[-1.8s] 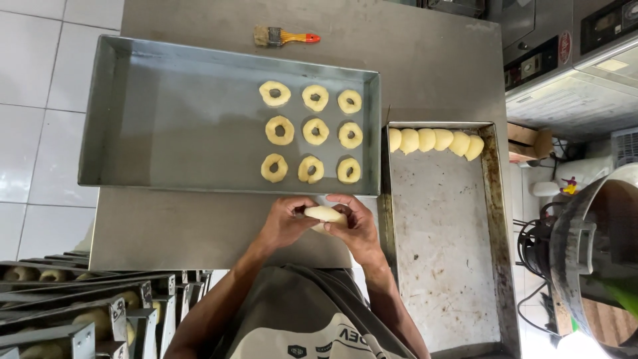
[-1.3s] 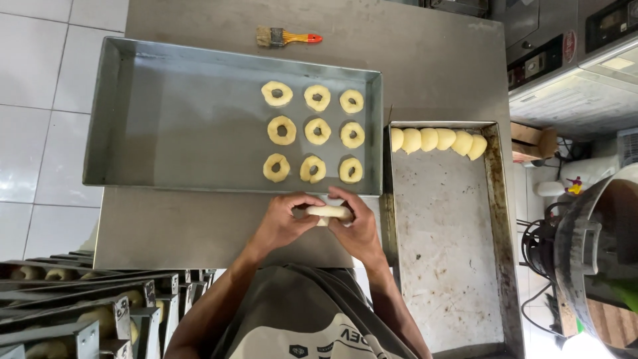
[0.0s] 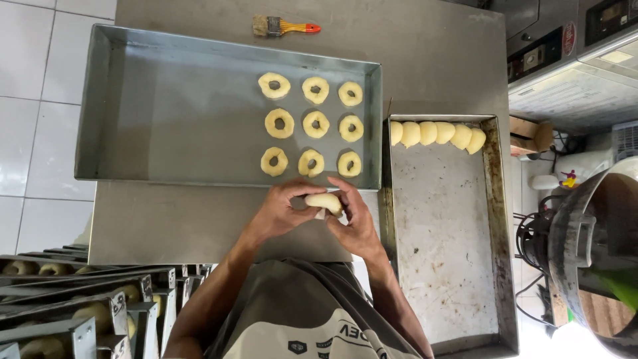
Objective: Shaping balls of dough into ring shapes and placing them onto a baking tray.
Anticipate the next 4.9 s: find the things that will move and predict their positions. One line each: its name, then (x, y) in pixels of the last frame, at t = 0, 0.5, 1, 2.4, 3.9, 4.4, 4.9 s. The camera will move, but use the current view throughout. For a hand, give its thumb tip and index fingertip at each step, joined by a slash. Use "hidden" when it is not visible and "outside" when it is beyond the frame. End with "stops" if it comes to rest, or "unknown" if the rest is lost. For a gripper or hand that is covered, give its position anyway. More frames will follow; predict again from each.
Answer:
left hand: (318, 209)/(325, 190) (316, 215)/(320, 192) (321, 209)/(319, 200) (317, 202)/(321, 184) (317, 212)/(315, 203) (315, 192)/(305, 198) (318, 207)/(318, 189)
right hand: (328, 218)/(331, 180) (322, 214)/(330, 177) (329, 201)/(330, 178) (322, 205)/(330, 173) (321, 212)/(321, 197) (317, 203)/(320, 190) (319, 208)/(329, 176)

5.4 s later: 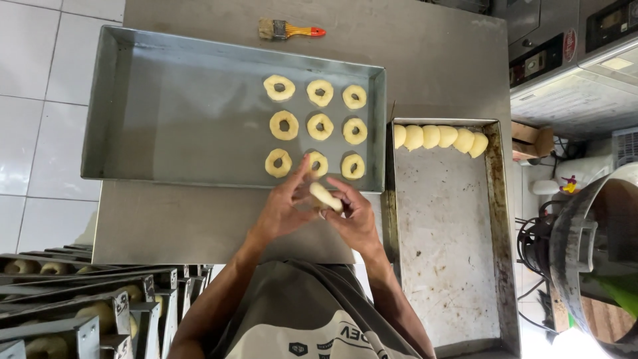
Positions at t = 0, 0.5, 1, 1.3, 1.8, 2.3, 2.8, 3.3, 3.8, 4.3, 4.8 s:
pale dough ring: (325, 197) (323, 194) (326, 200) (328, 202) (328, 196) (327, 199) (323, 204) (249, 158) (239, 158) stops
pale dough piece: (400, 136) (400, 136) (400, 136) (400, 136) (400, 136) (400, 136) (400, 136) (400, 136) (400, 136) (406, 133) (406, 152)
left hand: (321, 208)/(313, 162) (325, 194)/(321, 190) (321, 202)/(326, 189) (322, 205)/(335, 180) (328, 204)/(335, 172) (326, 203)/(331, 186) (323, 208)/(325, 196) (251, 156)/(254, 155) (256, 150)/(239, 121) (264, 167)/(260, 153) (279, 172)/(276, 157)
right hand: (323, 213)/(329, 180) (333, 200)/(335, 182) (326, 207)/(329, 196) (329, 207)/(326, 197) (328, 201)/(322, 188) (329, 205)/(335, 181) (327, 213)/(328, 194) (345, 221)/(344, 199) (415, 171)/(418, 163) (407, 131)/(416, 130) (406, 161)/(412, 159)

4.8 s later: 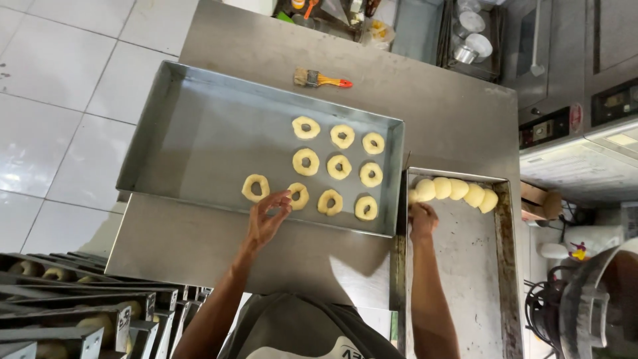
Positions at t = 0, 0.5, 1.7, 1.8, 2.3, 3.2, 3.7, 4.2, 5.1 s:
pale dough piece: (415, 197) (431, 249) (370, 243) (368, 244) (369, 243) (368, 230) (364, 232) (353, 243) (353, 245)
left hand: (292, 207)/(291, 191) (324, 226)/(324, 210) (363, 248)/(367, 229) (363, 253)/(368, 234) (362, 251)/(364, 204) (352, 235)/(348, 192) (345, 236)/(354, 229) (336, 244)/(344, 229) (346, 253)/(351, 226)
right hand: (412, 205)/(418, 203) (428, 256)/(440, 246) (363, 257)/(377, 229) (362, 255)/(374, 227) (366, 252)/(391, 222) (361, 246)/(377, 209) (353, 243)/(368, 210) (341, 252)/(346, 243) (348, 253)/(346, 235)

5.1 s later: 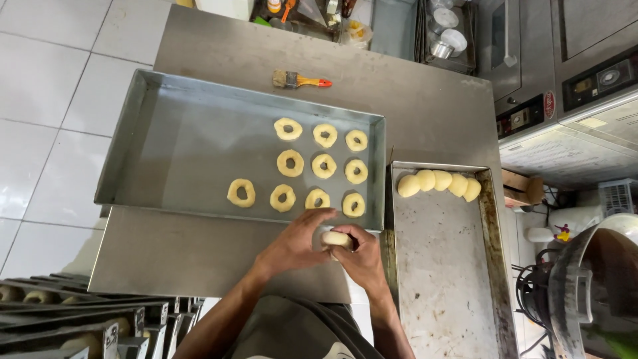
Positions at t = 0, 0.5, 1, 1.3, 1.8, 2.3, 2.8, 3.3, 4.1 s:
pale dough piece: (336, 239) (334, 223) (335, 231) (338, 229) (331, 231) (334, 231) (330, 231) (329, 223) (330, 222)
left hand: (334, 248)/(337, 221) (332, 229)/(338, 223) (329, 235)/(334, 229) (328, 234)/(337, 202) (324, 228)/(334, 215) (331, 234)/(337, 203) (328, 228)/(332, 221) (324, 225)/(327, 216) (322, 226)/(327, 205)
right hand: (337, 248)/(333, 231) (332, 232)/(350, 202) (334, 232)/(337, 228) (334, 234)/(337, 232) (330, 237)/(334, 238) (327, 234)/(328, 239) (327, 238)/(333, 223) (335, 224)/(338, 222) (332, 227)/(333, 222)

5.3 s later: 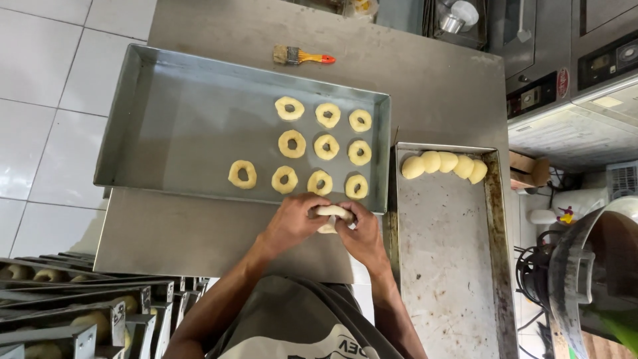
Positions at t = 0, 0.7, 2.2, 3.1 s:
pale dough piece: (332, 216) (326, 208) (326, 218) (260, 144)
left hand: (330, 217)/(333, 204) (320, 203)/(326, 176) (325, 229)/(329, 194) (261, 144)/(264, 138)
right hand: (339, 221)/(333, 211) (336, 208)/(336, 194) (327, 220)/(327, 219) (342, 235)/(349, 217)

